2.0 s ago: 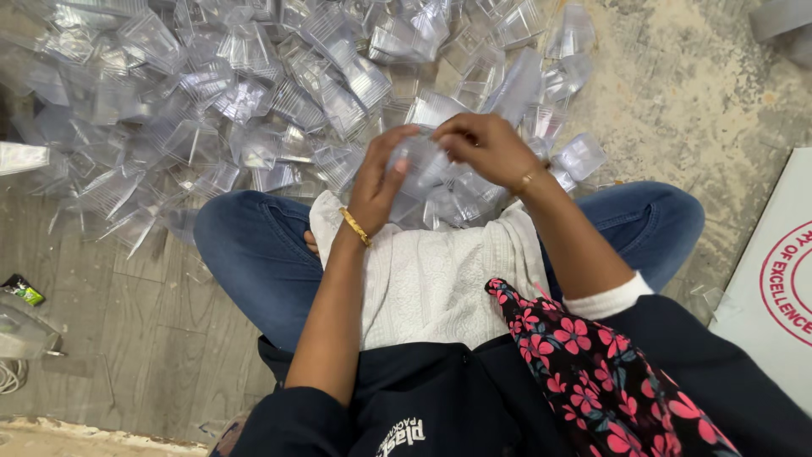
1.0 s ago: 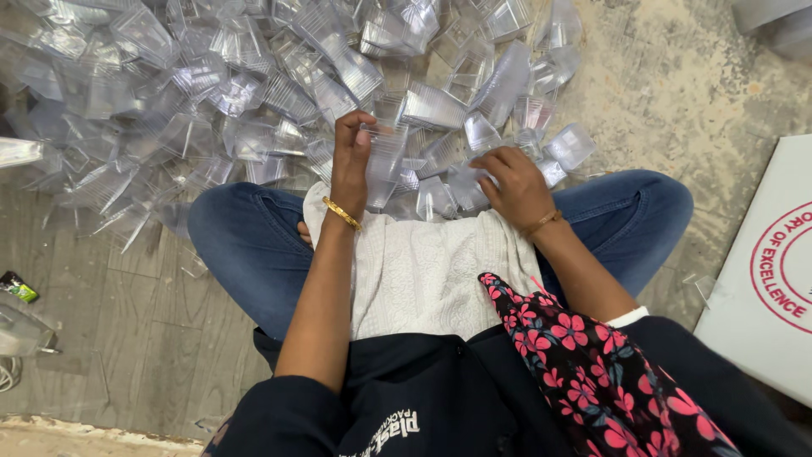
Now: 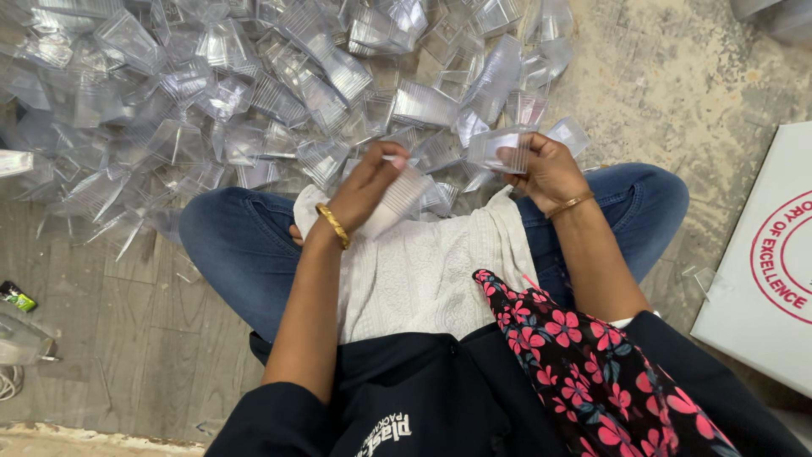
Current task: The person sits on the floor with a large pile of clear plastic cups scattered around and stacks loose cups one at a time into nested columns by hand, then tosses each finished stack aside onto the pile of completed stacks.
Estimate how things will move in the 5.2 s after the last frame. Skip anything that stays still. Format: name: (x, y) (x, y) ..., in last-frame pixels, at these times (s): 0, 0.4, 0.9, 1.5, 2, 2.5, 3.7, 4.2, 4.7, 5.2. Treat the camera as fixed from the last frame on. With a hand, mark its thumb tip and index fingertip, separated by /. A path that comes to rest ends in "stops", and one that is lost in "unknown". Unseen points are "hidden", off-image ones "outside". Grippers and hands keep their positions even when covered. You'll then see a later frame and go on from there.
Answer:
stack of clear plastic cups: (395, 201) (414, 187) (363, 153) (374, 161) (428, 200) (391, 171) (598, 78) outside (800, 32) (800, 32)
short stack of clear cups: (497, 70) (497, 70) (500, 70) (517, 92) (447, 158) hidden hidden hidden hidden hidden
left hand: (399, 162)/(407, 155) (406, 155)/(422, 136) (311, 124)/(354, 107) (333, 126)/(366, 110) (412, 169)/(434, 136) (350, 131)/(388, 115) (369, 114)/(374, 96) (275, 34)/(269, 17) (367, 135)/(361, 122) (363, 119)/(373, 112)
right hand: (506, 151)/(507, 146) (489, 129)/(488, 123) (513, 74)/(514, 61) (531, 75)/(528, 81) (459, 147)/(448, 141) (499, 94)/(505, 78) (591, 100)/(652, 59) outside outside (504, 88)/(501, 46)

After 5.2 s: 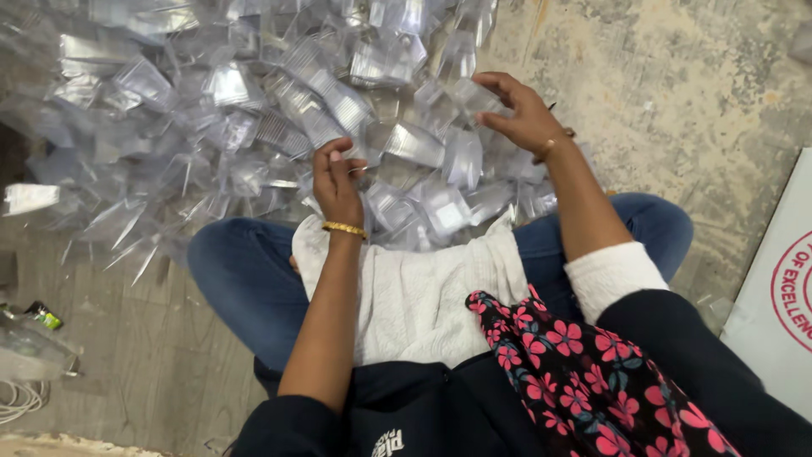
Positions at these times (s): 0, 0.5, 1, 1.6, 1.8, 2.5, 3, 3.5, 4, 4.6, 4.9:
stack of clear plastic cups: hidden hidden hidden hidden hidden (390, 190) (410, 215) (394, 200) (381, 204) (397, 228) (397, 228)
clear plastic cup: hidden hidden hidden hidden hidden (481, 174) (440, 191) hidden hidden hidden hidden
left hand: (334, 151)/(345, 143) (310, 169)/(322, 158) (316, 162)/(332, 154) (305, 162)/(322, 152) (342, 169)/(346, 152) (358, 174)/(393, 166) (387, 192)/(417, 179) (371, 178)/(389, 172) (350, 175)/(371, 174) (419, 208)/(416, 197) (391, 187)/(404, 173)
right hand: (476, 118)/(472, 76) (408, 230)/(413, 197) (390, 215)/(383, 195) (401, 188)/(389, 161) (434, 163)/(428, 149) (511, 165)/(509, 157) (462, 178)/(460, 172) (424, 245)/(398, 214) (461, 199)/(473, 179) (461, 206)/(460, 195) (474, 207)/(473, 198)

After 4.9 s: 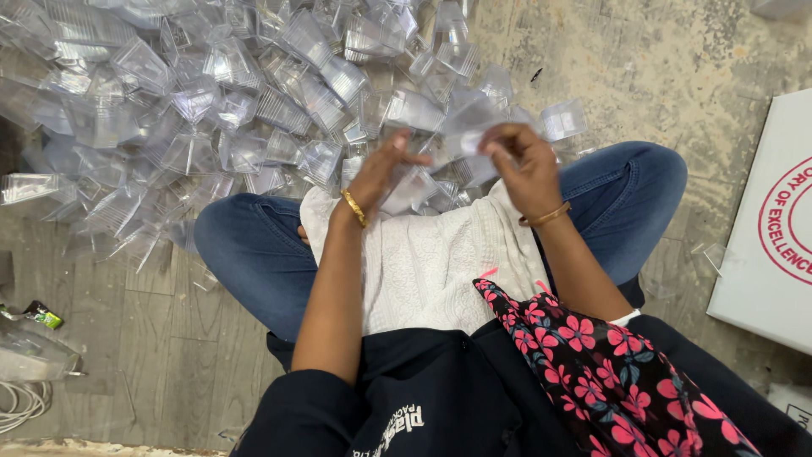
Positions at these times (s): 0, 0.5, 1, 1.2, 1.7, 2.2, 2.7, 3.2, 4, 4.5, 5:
stack of clear plastic cups: (407, 188) (391, 159) (391, 161) (409, 196) (396, 157) (410, 175) (410, 182) (410, 183) (408, 184) (422, 191) (387, 156)
short stack of clear cups: (466, 110) (467, 119) (482, 129) (449, 170) hidden hidden hidden hidden hidden hidden hidden
short stack of clear cups: (561, 121) (561, 121) (561, 121) (561, 121) (554, 117) (528, 128) (511, 131) (481, 126) (487, 130) (443, 162) hidden
left hand: (401, 143)/(409, 134) (364, 126)/(385, 122) (365, 126)/(387, 125) (416, 163)/(423, 134) (369, 124)/(395, 111) (392, 134)/(411, 138) (393, 137)/(413, 144) (394, 139)/(416, 145) (391, 140)/(412, 147) (414, 154)/(439, 140) (349, 119)/(377, 102)
right hand: (484, 154)/(482, 145) (478, 94)/(475, 84) (497, 114)/(494, 109) (460, 146)/(453, 141) (535, 123)/(573, 90) (547, 124)/(544, 108) (534, 119)/(518, 116) (498, 128)/(500, 102) (497, 123)/(498, 102) (464, 147)/(455, 147) (539, 174)/(541, 136)

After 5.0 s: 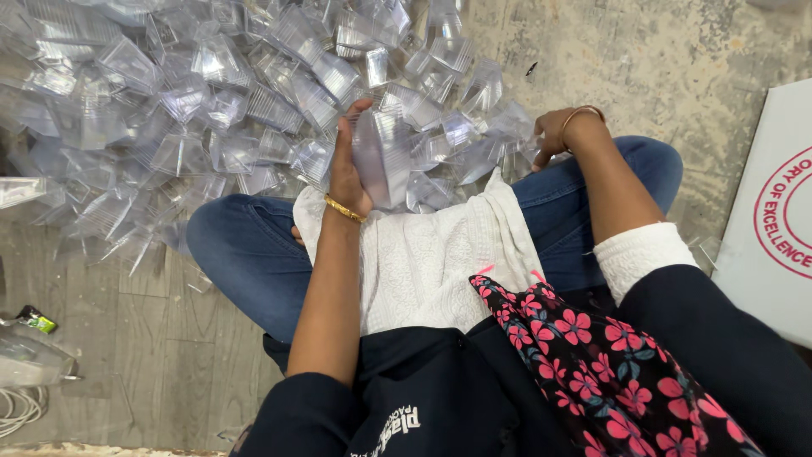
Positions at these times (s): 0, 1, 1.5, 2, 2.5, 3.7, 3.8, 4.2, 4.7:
stack of clear plastic cups: (381, 157) (385, 162) (371, 161) (373, 160) (375, 161) (461, 194) (465, 195) (473, 205) (474, 222)
clear plastic cup: hidden (507, 121) (548, 111) (508, 118) (488, 95) hidden hidden hidden hidden
few nested clear cups: hidden hidden hidden hidden hidden hidden hidden (495, 196) (511, 214)
left hand: (340, 120)/(369, 102) (350, 122)/(378, 108) (337, 121)/(362, 109) (337, 120)/(364, 109) (342, 122)/(366, 111) (479, 225)/(475, 151) (477, 229)/(475, 159) (478, 238)/(479, 168) (486, 260)/(496, 188)
right hand: (537, 172)/(538, 134) (513, 128)/(526, 111) (536, 117)/(562, 95) (494, 131)/(506, 125) (477, 115)/(487, 100) (495, 217)/(481, 156) (498, 220)/(483, 162) (505, 232)/(499, 167) (517, 248)/(522, 184)

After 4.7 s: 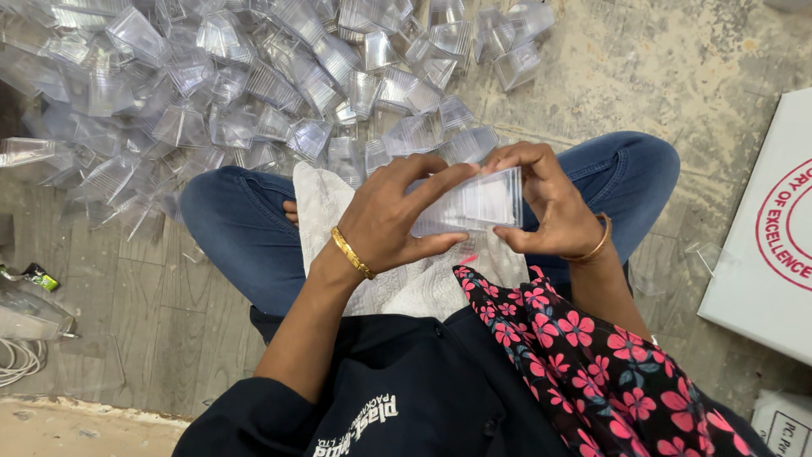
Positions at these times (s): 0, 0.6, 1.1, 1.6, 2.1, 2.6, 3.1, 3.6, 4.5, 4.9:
stack of clear plastic cups: (450, 203) (442, 204) (439, 202) (451, 193) (433, 197) (439, 185) (430, 182) (392, 176) (380, 179) (387, 182)
few nested clear cups: (490, 198) (519, 188) (718, 197) (708, 204) (582, 189) (699, 238) hidden hidden hidden hidden
clear plastic cup: hidden hidden hidden hidden hidden hidden hidden hidden (452, 82) (441, 105)
left hand: (460, 241)/(470, 167) (457, 239)/(466, 163) (453, 230)/(460, 155) (458, 224)/(466, 150) (445, 229)/(448, 152) (452, 214)/(456, 141) (422, 196)/(431, 148) (376, 140)/(389, 120) (340, 130)/(376, 121) (355, 131)/(395, 121)
right hand: (495, 233)/(501, 167) (526, 228)/(533, 155) (707, 245)/(750, 204) (685, 240)/(744, 201) (581, 228)/(625, 162) (667, 257)/(714, 229) (472, 172)/(466, 156) (458, 92)/(457, 81) (450, 84)/(463, 74) (469, 101)/(470, 85)

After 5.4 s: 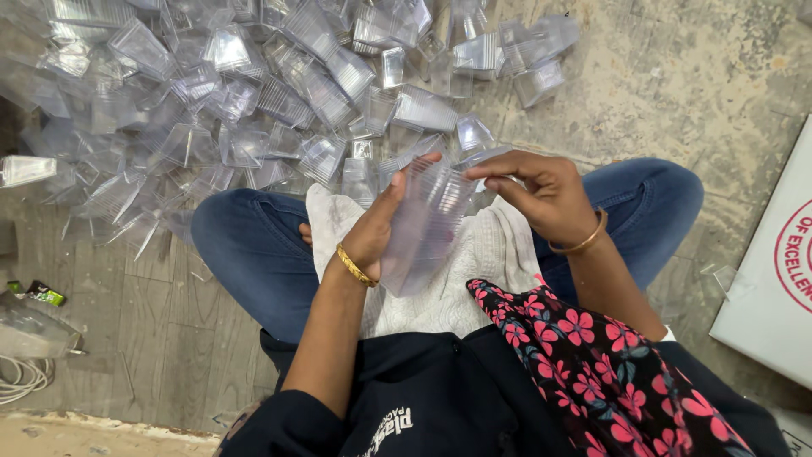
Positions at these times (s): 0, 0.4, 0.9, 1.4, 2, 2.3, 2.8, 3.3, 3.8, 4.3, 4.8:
stack of clear plastic cups: (422, 226) (421, 203) (446, 213) (450, 219) (500, 216) (474, 249) (453, 237) (399, 194) (376, 207) (384, 217) (408, 235)
clear plastic cup: hidden hidden hidden hidden hidden (498, 201) (676, 186) hidden hidden hidden hidden
clear plastic cup: hidden hidden hidden hidden hidden hidden hidden hidden (465, 97) (482, 90) (427, 188)
left hand: (396, 175)/(436, 160) (366, 175)/(401, 136) (421, 206)/(419, 144) (431, 214)/(428, 177) (476, 239)/(481, 168) (455, 237)/(475, 181) (420, 225)/(449, 177) (351, 167)/(383, 132) (329, 173)/(371, 147) (341, 178)/(377, 161) (381, 191)/(407, 164)
right hand: (491, 184)/(479, 171) (447, 254)/(468, 174) (441, 272)/(475, 185) (453, 277)/(472, 198) (501, 240)/(579, 165) (530, 229)/(533, 207) (731, 213)/(740, 210) (632, 181)/(630, 170) (464, 109)/(459, 97) (483, 98)/(488, 89) (463, 177)/(447, 166)

